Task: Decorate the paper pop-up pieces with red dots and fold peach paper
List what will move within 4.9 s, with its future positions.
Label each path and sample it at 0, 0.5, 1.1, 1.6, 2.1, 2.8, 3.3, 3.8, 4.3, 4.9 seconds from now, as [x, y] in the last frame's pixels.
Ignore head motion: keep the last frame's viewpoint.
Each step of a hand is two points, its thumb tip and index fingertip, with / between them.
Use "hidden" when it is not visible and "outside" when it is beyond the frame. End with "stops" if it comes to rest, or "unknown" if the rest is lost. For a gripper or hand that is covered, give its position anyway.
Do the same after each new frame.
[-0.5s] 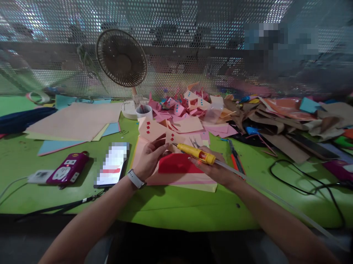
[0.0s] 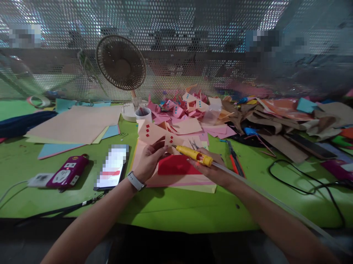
yellow hot glue gun: [195, 155] [194, 155] [234, 144] [258, 148] [249, 150] [250, 154] stops
peach pop-up piece with red dots: [159, 136] [159, 135] [159, 135] [154, 132] [146, 129] stops
metal tweezers: [191, 144] [191, 144] [191, 144] [191, 144] [191, 144] [200, 135] [195, 141] [189, 138] stops
left hand: [169, 147]/[168, 138] [170, 147]/[169, 138] [168, 145]/[166, 136] [163, 142]/[161, 133] [158, 138]/[154, 130] [155, 139]/[153, 132] stops
right hand: [190, 162]/[192, 158] [190, 162]/[192, 158] [218, 145]/[222, 141] [250, 155]/[257, 149] [249, 152]/[250, 151] [203, 140]/[197, 135] [188, 142]/[192, 145] [183, 133]/[183, 139] [182, 135]/[182, 139] [181, 136]/[181, 140]

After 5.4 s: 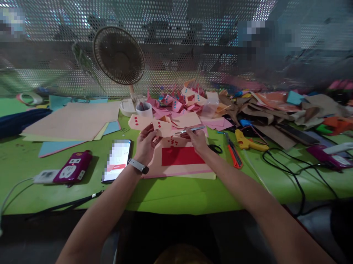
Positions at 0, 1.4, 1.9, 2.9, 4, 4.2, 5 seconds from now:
peach pop-up piece with red dots: [148, 123] [157, 127] [158, 126] [158, 126] [157, 126] [158, 126] [162, 129]
metal tweezers: [190, 131] [196, 128] [197, 127] [197, 127] [197, 127] [197, 128] [192, 131]
left hand: [158, 131]/[154, 125] [166, 134]/[162, 127] [166, 135]/[163, 128] [169, 136]/[164, 128] [169, 136]/[164, 128] [170, 136]/[164, 128] [174, 139]/[168, 129]
right hand: [185, 126]/[184, 131] [190, 123]/[188, 127] [190, 123]/[188, 127] [190, 123]/[188, 127] [190, 124]/[189, 127] [190, 124]/[189, 127] [181, 134]/[182, 129]

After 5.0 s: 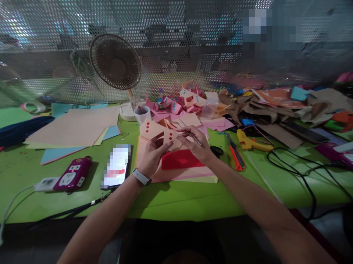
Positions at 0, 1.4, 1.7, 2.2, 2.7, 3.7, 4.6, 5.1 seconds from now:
peach pop-up piece with red dots: [159, 133] [151, 139] [149, 138] [160, 131] [169, 132] [169, 134] [171, 116] [182, 92]
metal tweezers: [190, 134] [211, 129] [189, 121] [195, 132] [186, 118] [189, 119] [202, 121] [202, 103]
left hand: [172, 143]/[166, 132] [163, 137]/[160, 133] [161, 137]/[158, 133] [151, 131]/[152, 130] [162, 136]/[162, 135] [161, 135]/[159, 136] [157, 134]/[157, 130] [160, 134]/[165, 136]
right hand: [179, 137]/[180, 132] [200, 119]/[199, 119] [183, 125]/[184, 123] [182, 131]/[184, 137] [177, 118]/[181, 124] [182, 121]/[185, 127] [190, 117]/[191, 123] [194, 97]/[191, 103]

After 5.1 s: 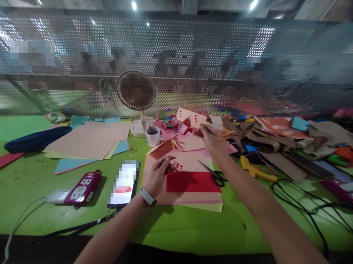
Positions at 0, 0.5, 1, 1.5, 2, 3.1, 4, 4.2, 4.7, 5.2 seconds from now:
peach pop-up piece with red dots: [191, 118] [181, 118] [194, 119] [194, 119] [194, 119] hidden hidden hidden hidden hidden
metal tweezers: [209, 130] [189, 125] [206, 140] [214, 153] hidden [215, 160] stops
peach paper sheet: [182, 195] [182, 195] [182, 195] [182, 195] [182, 195] [182, 195] [182, 195] [182, 195] [179, 185] [180, 183]
left hand: [170, 157]/[173, 158] [172, 158]/[177, 158] [171, 159]/[174, 157] [170, 158]/[172, 157] [166, 155]/[167, 156] [172, 160]/[169, 151] [177, 165]/[174, 154] [181, 169]/[180, 156] [200, 219]/[199, 188] [192, 207]/[190, 185]
right hand: [201, 124]/[199, 128] [183, 122]/[181, 124] [199, 139]/[197, 136] [215, 160]/[209, 156] [212, 161]/[204, 153] [183, 196]/[179, 175] [196, 204]/[189, 191] [205, 207]/[197, 196] [200, 203]/[194, 185] [205, 201]/[200, 185]

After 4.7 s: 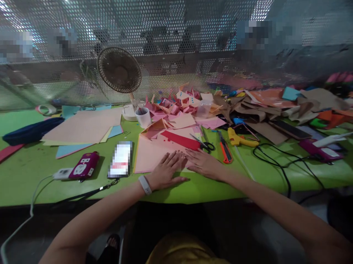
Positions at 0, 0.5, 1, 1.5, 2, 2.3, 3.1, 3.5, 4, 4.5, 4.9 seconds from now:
peach paper sheet: [165, 153] [167, 152] [168, 155] [175, 148] [178, 131] [177, 123] [171, 145] [171, 144] [171, 143] [170, 140] [171, 136]
left hand: [186, 179]/[187, 157] [181, 172]/[180, 156] [180, 166]/[181, 158] [169, 146]/[168, 149] [160, 113]/[162, 111] [164, 113]/[168, 105] [168, 165]/[171, 165] [165, 156]/[161, 161] [165, 154]/[163, 149] [165, 162]/[171, 152] [167, 164]/[170, 152]
right hand: [188, 169]/[183, 156] [193, 168]/[189, 156] [194, 158]/[191, 158] [197, 149]/[194, 147] [207, 120]/[205, 121] [213, 116]/[212, 113] [199, 155]/[197, 156] [186, 148]/[183, 135] [178, 167]/[177, 151] unknown

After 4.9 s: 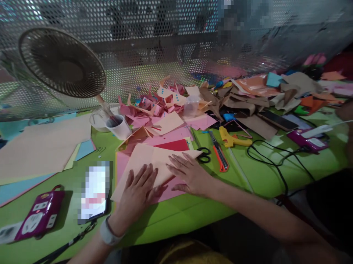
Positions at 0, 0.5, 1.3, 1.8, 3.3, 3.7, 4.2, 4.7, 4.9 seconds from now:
black-handled scissors: [201, 154] [201, 154] [201, 154] [202, 142] [203, 144] stops
left hand: [156, 187]/[159, 170] [158, 189]/[159, 169] [158, 188]/[158, 168] [158, 188]/[160, 171] [156, 190]/[161, 171] [158, 192]/[161, 169] [159, 193]/[161, 170] [161, 195]/[159, 169] [163, 192]/[159, 166]
right hand: [171, 190]/[166, 165] [177, 193]/[171, 167] [205, 155]/[199, 148] [208, 147]/[205, 142] [185, 193]/[177, 165] stops

